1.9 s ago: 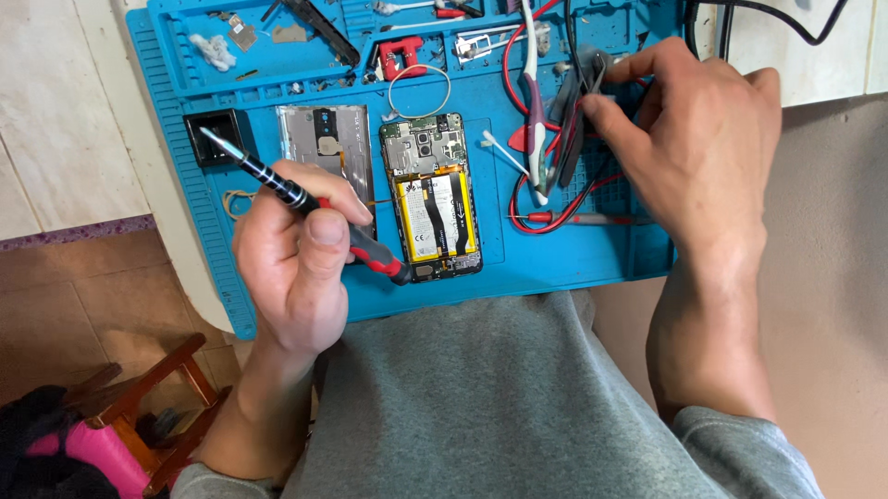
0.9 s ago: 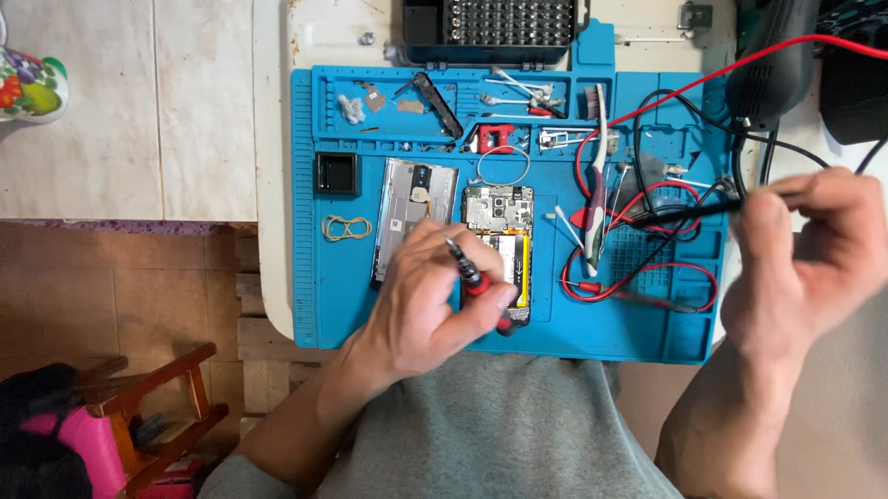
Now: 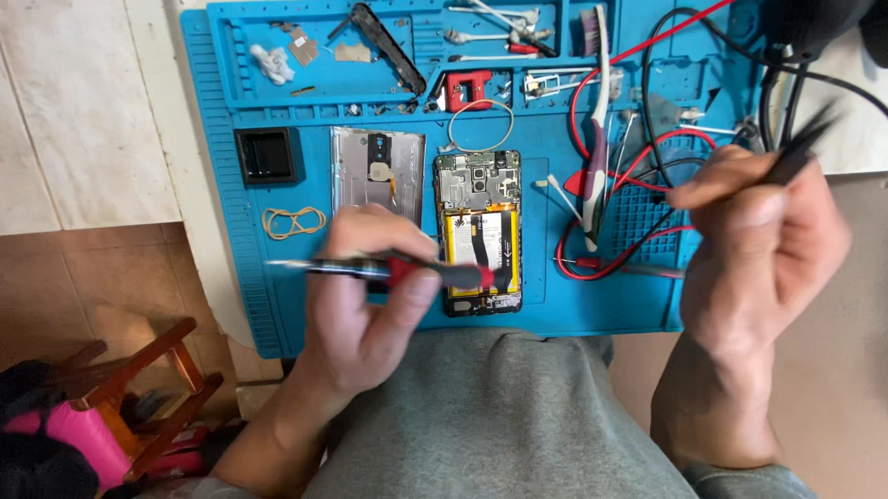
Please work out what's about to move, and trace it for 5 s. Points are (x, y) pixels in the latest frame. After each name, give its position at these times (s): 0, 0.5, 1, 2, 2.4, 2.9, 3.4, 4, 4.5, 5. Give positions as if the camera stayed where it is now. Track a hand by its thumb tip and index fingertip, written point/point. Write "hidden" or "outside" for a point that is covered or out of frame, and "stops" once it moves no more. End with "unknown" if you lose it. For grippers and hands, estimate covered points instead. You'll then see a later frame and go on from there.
red and black precision screwdriver: (395, 272) (298, 173) (300, 171) (327, 172) (339, 173) (342, 172) (341, 170) (344, 167) (323, 178) (289, 195)
black curved tweezers: (788, 164) (755, 148) (681, 124) (685, 134) (683, 112) (698, 144) (678, 142) (686, 139) (663, 140) (568, 86)
left hand: (427, 278)/(425, 254) (294, 194)/(271, 158) (266, 176)/(266, 155) (299, 173)/(297, 156) (314, 174)/(311, 157) (319, 171)/(316, 159) (319, 171)/(318, 159) (326, 166)/(321, 154) (304, 179)/(303, 165) (270, 203)/(276, 182)
right hand: (756, 206)/(700, 199) (727, 159)/(671, 156) (687, 149)/(686, 141) (688, 142)/(713, 150) (712, 142)/(697, 129) (735, 148)/(725, 140) (722, 149)/(714, 142) (734, 145)/(729, 137) (703, 143)/(703, 135) (585, 78)/(566, 71)

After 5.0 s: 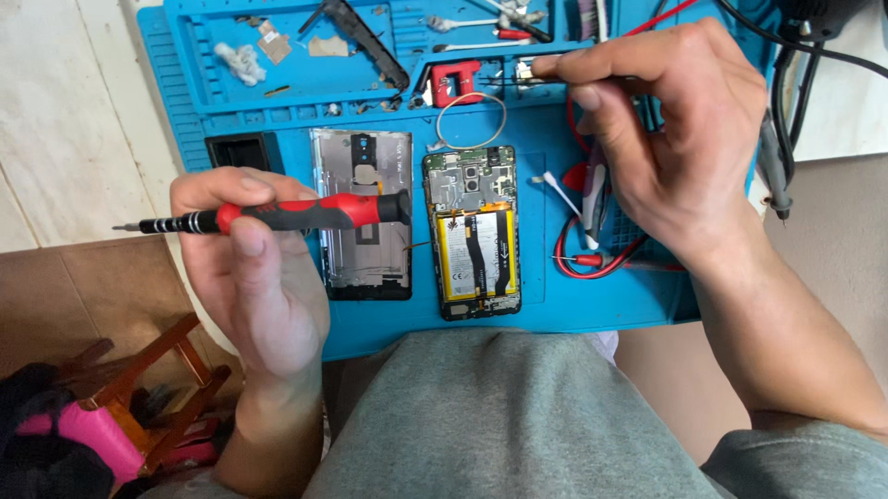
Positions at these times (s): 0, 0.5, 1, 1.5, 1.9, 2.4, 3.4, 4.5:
red and black precision screwdriver: (266, 218) (265, 220) (266, 220) (270, 220) (271, 219) (275, 222) (347, 264) (395, 277)
black curved tweezers: (569, 80) (559, 83) (560, 81) (562, 77) (562, 77) (590, 67) (589, 135) (663, 170)
left hand: (244, 231)/(254, 201) (246, 234)/(256, 204) (249, 231)/(259, 202) (256, 232)/(263, 203) (258, 233)/(264, 203) (263, 235)/(269, 205) (410, 255)/(406, 221) (450, 272)/(443, 269)
right hand: (588, 71)/(566, 63) (567, 78)/(556, 68) (571, 73)/(555, 66) (568, 73)/(549, 61) (577, 66)/(550, 60) (628, 52)/(645, 44) (630, 97)/(617, 91) (637, 169)/(647, 159)

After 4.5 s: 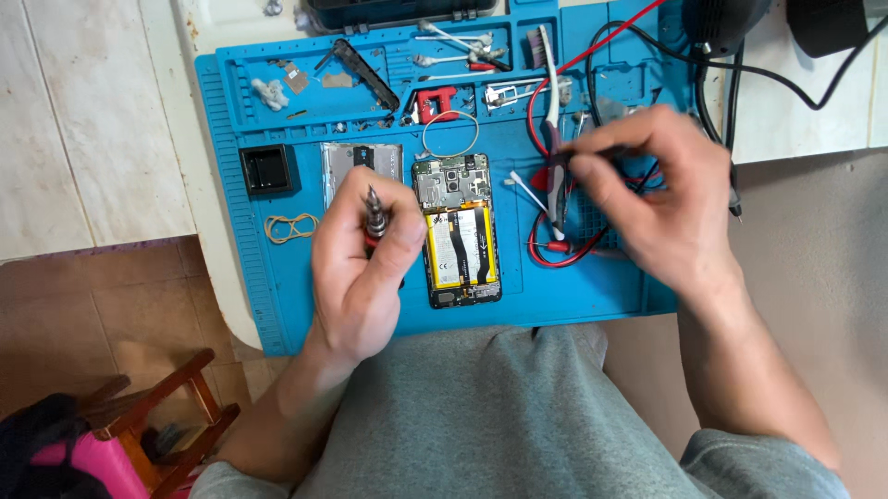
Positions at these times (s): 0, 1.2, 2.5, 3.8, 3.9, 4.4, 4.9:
red and black precision screwdriver: (376, 229) (532, 191) (624, 272) (623, 221) (628, 219) (663, 133) (601, 87)
black curved tweezers: (590, 155) hidden (581, 190) stops
left hand: (416, 219)/(415, 229) (323, 216)/(320, 201) (426, 267)/(421, 252) (462, 243)/(447, 220) (466, 243)/(445, 218) (471, 236)/(458, 190) (456, 260)/(440, 188)
right hand: (574, 158)/(581, 151) (628, 224)/(639, 188) (753, 301)/(780, 246) (665, 225)/(738, 183) (671, 221)/(742, 183) (689, 135)/(788, 102) (628, 86)/(732, 8)

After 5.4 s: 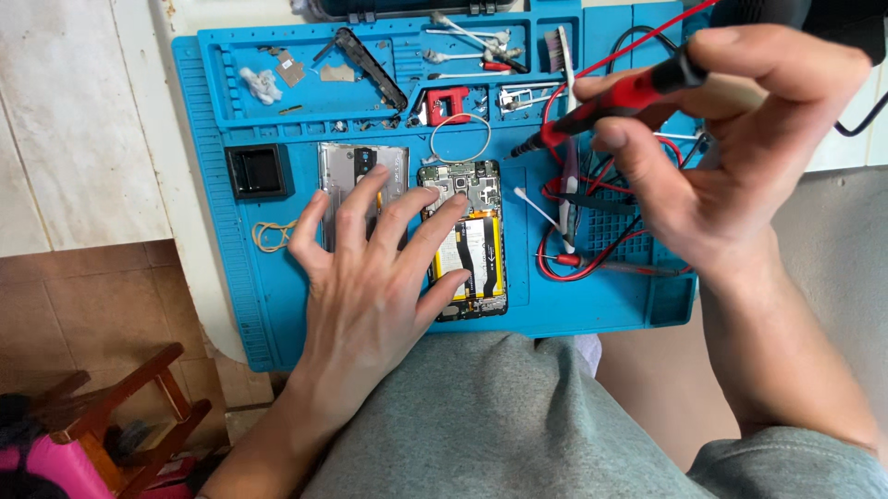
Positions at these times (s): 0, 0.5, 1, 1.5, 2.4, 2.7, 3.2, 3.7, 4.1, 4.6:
red and black precision screwdriver: (594, 111) (570, 125) (559, 127) (546, 145) (534, 151) (539, 145) (547, 146) (538, 151) (543, 156) (541, 144)
right hand: (616, 119)/(720, 50) (588, 131)/(676, 72) (587, 141)/(650, 78) (542, 167)/(601, 124) (527, 170)/(590, 143) (526, 172)/(587, 133) (548, 169)/(605, 127) (554, 178)/(613, 135) (536, 183)/(600, 140) (544, 172)/(622, 124)

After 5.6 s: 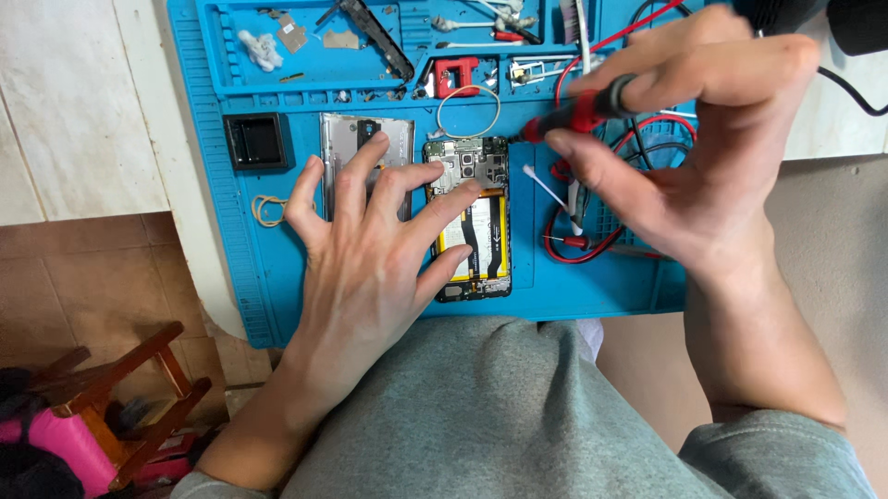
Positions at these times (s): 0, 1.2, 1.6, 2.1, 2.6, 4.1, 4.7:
red and black precision screwdriver: (563, 118) (558, 114) (560, 120) (568, 119) (576, 116) (565, 120) (605, 166)
left hand: (466, 253)/(473, 188) (466, 255)/(472, 186) (467, 255)/(473, 187) (466, 253)/(474, 187) (466, 252)/(476, 191) (466, 261)/(479, 194) (502, 268)/(497, 182)
right hand: (554, 135)/(635, 116) (566, 145)/(634, 93) (558, 136)/(615, 105) (552, 135)/(625, 104) (551, 129)/(621, 95) (536, 133)/(616, 97) (647, 225)/(770, 240)

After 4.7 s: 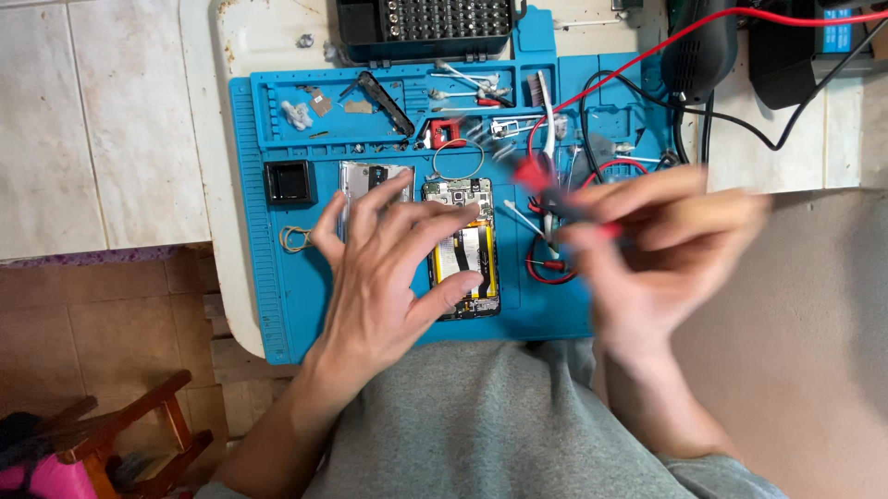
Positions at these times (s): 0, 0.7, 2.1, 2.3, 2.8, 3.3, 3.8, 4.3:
red and black precision screwdriver: (544, 187) (326, 208) (387, 231) (384, 230) (412, 243) (406, 240) (411, 246) (416, 244)
black curved tweezers: hidden (577, 213) (615, 209) (605, 209) (574, 204) (564, 204) (557, 202) (542, 143)
left hand: (478, 275)/(474, 208) (337, 223)/(355, 229) (416, 226)/(395, 210) (419, 228)/(398, 197) (448, 239)/(441, 217) (446, 244)/(413, 228) (447, 243)/(428, 227) (447, 248)/(425, 232)
right hand: (578, 229)/(666, 235) (580, 222)/(596, 192) (605, 205)/(627, 204) (593, 206)/(615, 204) (562, 205)/(592, 200) (544, 206)/(569, 204) (539, 206)/(560, 202) (533, 145)/(549, 138)

